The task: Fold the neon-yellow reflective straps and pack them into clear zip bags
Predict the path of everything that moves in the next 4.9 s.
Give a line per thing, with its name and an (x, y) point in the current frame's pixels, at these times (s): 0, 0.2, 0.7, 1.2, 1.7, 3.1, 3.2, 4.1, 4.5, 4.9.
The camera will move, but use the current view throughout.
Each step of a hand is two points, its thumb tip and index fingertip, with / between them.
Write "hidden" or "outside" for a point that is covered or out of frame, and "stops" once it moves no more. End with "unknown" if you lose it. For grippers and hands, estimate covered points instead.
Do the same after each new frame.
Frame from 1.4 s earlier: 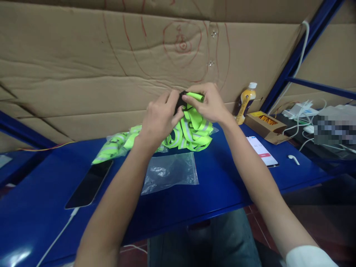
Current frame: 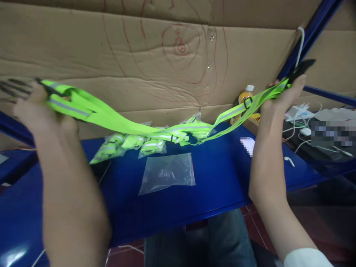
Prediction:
neon-yellow reflective strap harness with black buckle: (175, 133) (176, 132) (185, 131) (187, 132) (183, 128) (177, 121) (177, 119) (178, 111) (180, 113) (176, 119)
right hand: (250, 63)/(243, 68) (199, 74)/(200, 75) (183, 89)/(188, 97) (177, 89)/(184, 99) (180, 102)/(181, 100) (183, 112)/(173, 97) (183, 115)/(172, 93) (186, 117)/(178, 94) (186, 109)/(181, 101) (180, 116)/(168, 103)

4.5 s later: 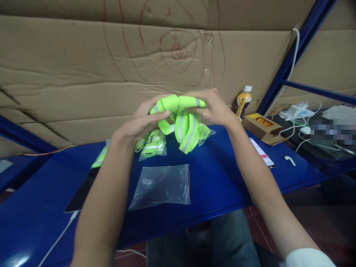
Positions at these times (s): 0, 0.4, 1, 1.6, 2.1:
neon-yellow reflective strap harness with black buckle: (179, 116) (175, 121) (184, 146) stops
left hand: (176, 112)/(177, 102) (176, 110)/(172, 109) (183, 133)/(187, 131) (187, 155)/(183, 134) (182, 141)/(185, 135)
right hand: (185, 111)/(180, 104) (179, 118)/(167, 106) (191, 143)/(182, 138) (189, 157)/(184, 133) (189, 155)/(187, 134)

